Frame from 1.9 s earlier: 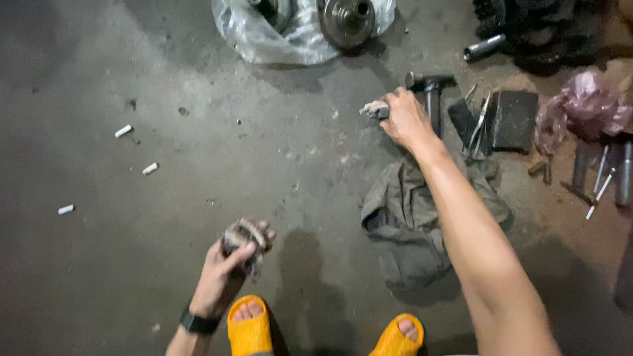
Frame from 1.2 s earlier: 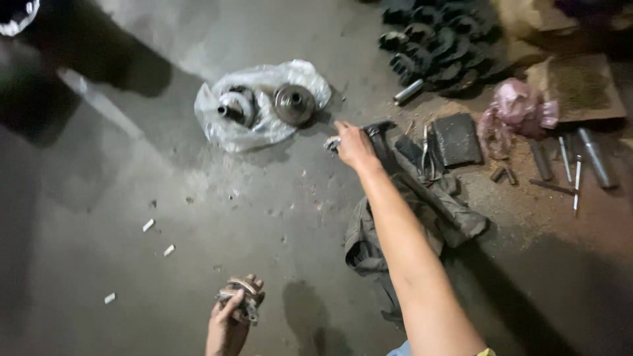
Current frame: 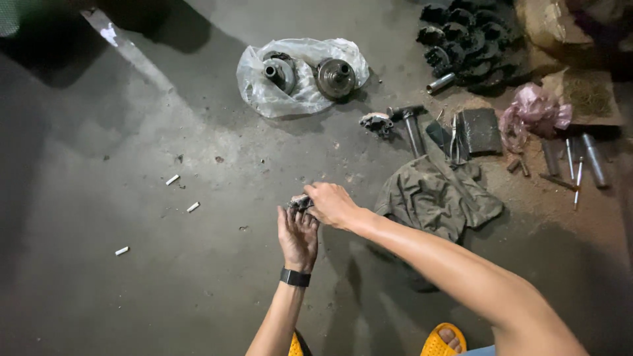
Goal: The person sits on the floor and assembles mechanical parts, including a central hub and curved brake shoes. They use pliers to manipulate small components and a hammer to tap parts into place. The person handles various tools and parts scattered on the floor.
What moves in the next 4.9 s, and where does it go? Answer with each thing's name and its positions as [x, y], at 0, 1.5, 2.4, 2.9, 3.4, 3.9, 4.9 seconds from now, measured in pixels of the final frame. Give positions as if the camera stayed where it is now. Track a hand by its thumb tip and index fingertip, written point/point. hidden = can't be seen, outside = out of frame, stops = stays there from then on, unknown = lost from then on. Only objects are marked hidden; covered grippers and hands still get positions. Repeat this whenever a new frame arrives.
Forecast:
stack of curved brake shoes: [301, 204] [330, 137] stops
olive-grey cloth: [433, 203] [433, 203] outside [486, 248] [355, 220] [333, 221] [339, 265]
left hand: [278, 209]/[298, 198] [332, 227]/[335, 229] [353, 251]/[354, 243] [341, 243]/[333, 219] [257, 232]/[263, 217] [227, 256]/[230, 241] [237, 307]/[235, 279]
right hand: [311, 209]/[309, 195] [400, 259]/[409, 232] outside/[630, 212] outside/[616, 195] [482, 197]/[476, 171] [429, 233]/[422, 214] [481, 292]/[485, 272]

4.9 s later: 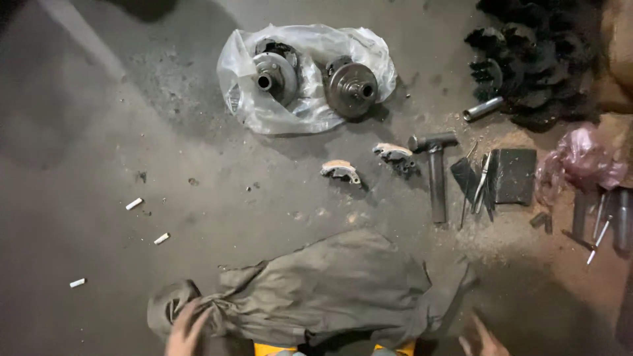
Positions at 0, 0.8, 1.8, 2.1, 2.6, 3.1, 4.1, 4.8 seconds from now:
stack of curved brake shoes: [340, 171] [340, 171] [340, 171] [340, 171] [340, 171] [340, 171] [331, 212] [317, 278]
olive-grey cloth: [321, 292] [327, 314] [297, 334] stops
dark metal clutch drum with shaft: [352, 90] [352, 90] [352, 90] [348, 107] [381, 91] [384, 102] stops
round black hub plate: hidden hidden hidden [322, 91] [337, 98] [291, 96] [327, 258] [327, 258]
left hand: [210, 333]/[210, 305] [335, 337]/[328, 316] [305, 136]/[308, 123] [306, 88]/[310, 74] [350, 119]/[319, 75] [295, 108]/[283, 75] [328, 212]/[332, 193] [321, 275]/[322, 254]
right hand: [461, 337]/[469, 315] [416, 315]/[426, 289] [343, 146]/[370, 114] [359, 110]/[367, 105] [382, 88]/[393, 85] [378, 103]/[415, 85] [386, 218]/[388, 209] [360, 227]/[359, 221]

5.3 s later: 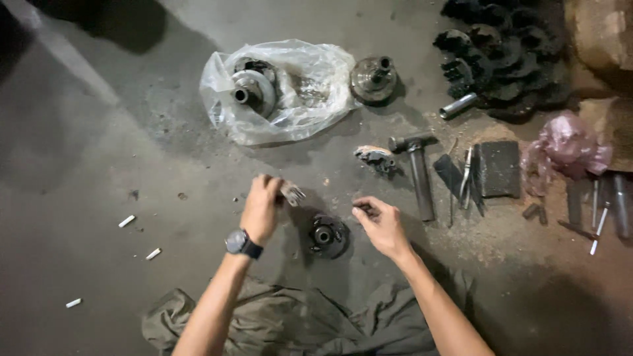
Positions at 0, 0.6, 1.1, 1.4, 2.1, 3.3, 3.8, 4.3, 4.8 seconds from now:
stack of curved brake shoes: [376, 158] [364, 154] [322, 216] [313, 221] [319, 234] [277, 198] [355, 173] [356, 183] [356, 183]
stack of curved brake shoes: [289, 193] [270, 182] [270, 182] [270, 182] [270, 182] [295, 162] [305, 161] stops
pick tool with thick black handle: [448, 174] [448, 174] [448, 174] [448, 174] [448, 174] [448, 174] [448, 174] [442, 171] [445, 226]
left hand: [276, 197]/[282, 183] [289, 197]/[287, 180] [305, 204]/[330, 204] [317, 241]/[326, 219] [326, 274]/[341, 257] [266, 209]/[273, 186] [346, 182]/[348, 167] [316, 216]/[308, 189] [327, 272]/[322, 221]
right hand: [356, 210]/[356, 204] [375, 153]/[370, 147] [335, 251]/[308, 233] [338, 256]/[332, 239] [344, 282]/[317, 253] [308, 167]/[301, 150] [457, 186]/[462, 180] [438, 174]/[459, 158] [435, 227]/[443, 212]

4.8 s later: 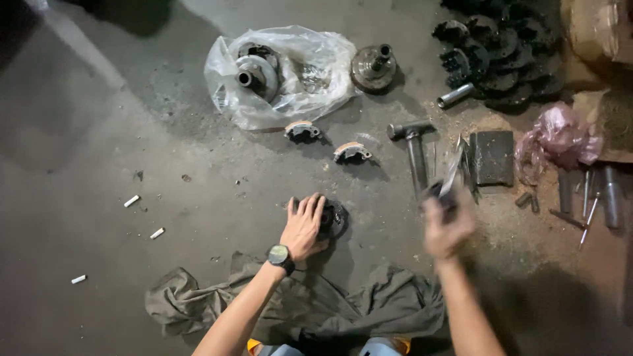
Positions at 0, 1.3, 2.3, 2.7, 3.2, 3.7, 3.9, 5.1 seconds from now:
round black hub plate: [328, 220] [335, 197] [340, 198] stops
pick tool with thick black handle: [440, 198] [362, 226] [350, 223] [388, 213] [383, 216] [379, 227] [377, 226] [368, 224]
left hand: [325, 245]/[320, 195] [327, 221]/[320, 179] [325, 219]/[330, 183] [326, 227]/[331, 219] [304, 208]/[295, 175] [335, 228]/[340, 174] [341, 224]/[327, 174] [347, 220]/[335, 191]
right hand: [431, 198]/[439, 184] [343, 229]/[336, 216] [337, 219]/[335, 215] [377, 212]/[380, 208] [378, 218]/[381, 211] [365, 226]/[363, 215] [363, 226]/[360, 214] [357, 218]/[356, 217]

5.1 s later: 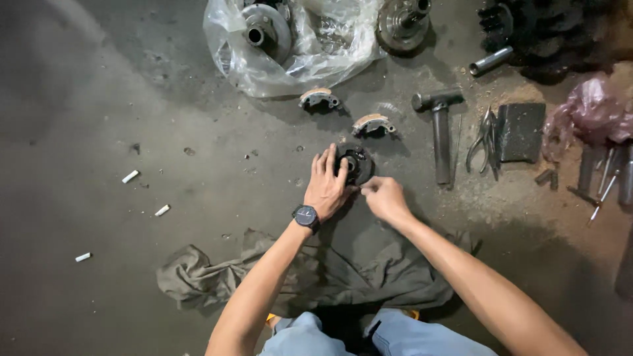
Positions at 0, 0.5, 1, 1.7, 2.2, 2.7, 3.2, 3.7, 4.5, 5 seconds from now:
pick tool with thick black handle: [376, 193] [400, 180] [399, 180] [393, 186] [398, 179] [395, 182] [403, 187] [412, 187] stops
long-nose metal pliers: [485, 141] [485, 141] [485, 141] [485, 141] [485, 141] [485, 141] [485, 141] [485, 141] [439, 210] [374, 202]
left hand: [355, 188]/[343, 157] [349, 196]/[354, 186] [348, 166]/[318, 133] [357, 189]/[350, 159] [365, 179]/[363, 170] [370, 176]/[369, 170] [337, 190]/[340, 178] [279, 160]/[285, 148] [355, 193]/[337, 141] [350, 198]/[333, 146]
right hand: [364, 186]/[363, 185] [389, 177]/[393, 174] [389, 179]/[394, 176] [378, 185]/[377, 173] [392, 187]/[375, 171] [380, 177]/[381, 174] [390, 179]/[399, 165] [466, 152]/[466, 150] [436, 212]/[429, 210] [378, 213]/[382, 217]

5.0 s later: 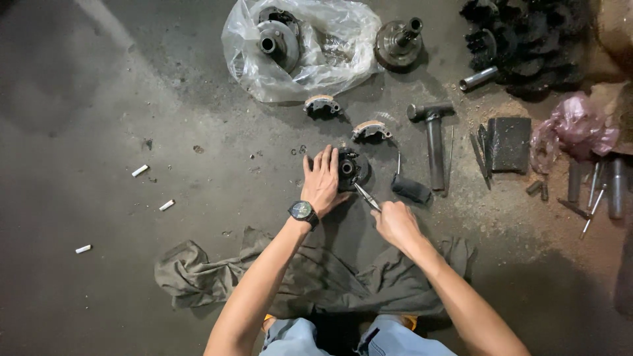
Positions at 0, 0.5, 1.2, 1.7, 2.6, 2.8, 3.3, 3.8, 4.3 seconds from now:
long-nose metal pliers: [372, 202] [362, 190] [367, 194] [375, 199] [361, 192] [358, 192] [364, 205] [370, 207] [361, 192]
left hand: [349, 197]/[333, 148] [348, 195]/[334, 149] [350, 194]/[336, 148] [345, 200]/[325, 150] [345, 192]/[330, 145] [348, 194]/[333, 146] [331, 195]/[342, 151] [338, 197]/[330, 147] [343, 196]/[329, 147]
right hand: [375, 213]/[380, 217] [376, 199]/[377, 197] [365, 199]/[362, 211] [379, 209]/[384, 212] [369, 205]/[374, 207] [370, 202]/[374, 207] [367, 212]/[358, 220] [371, 219]/[375, 222] [369, 204]/[379, 205]

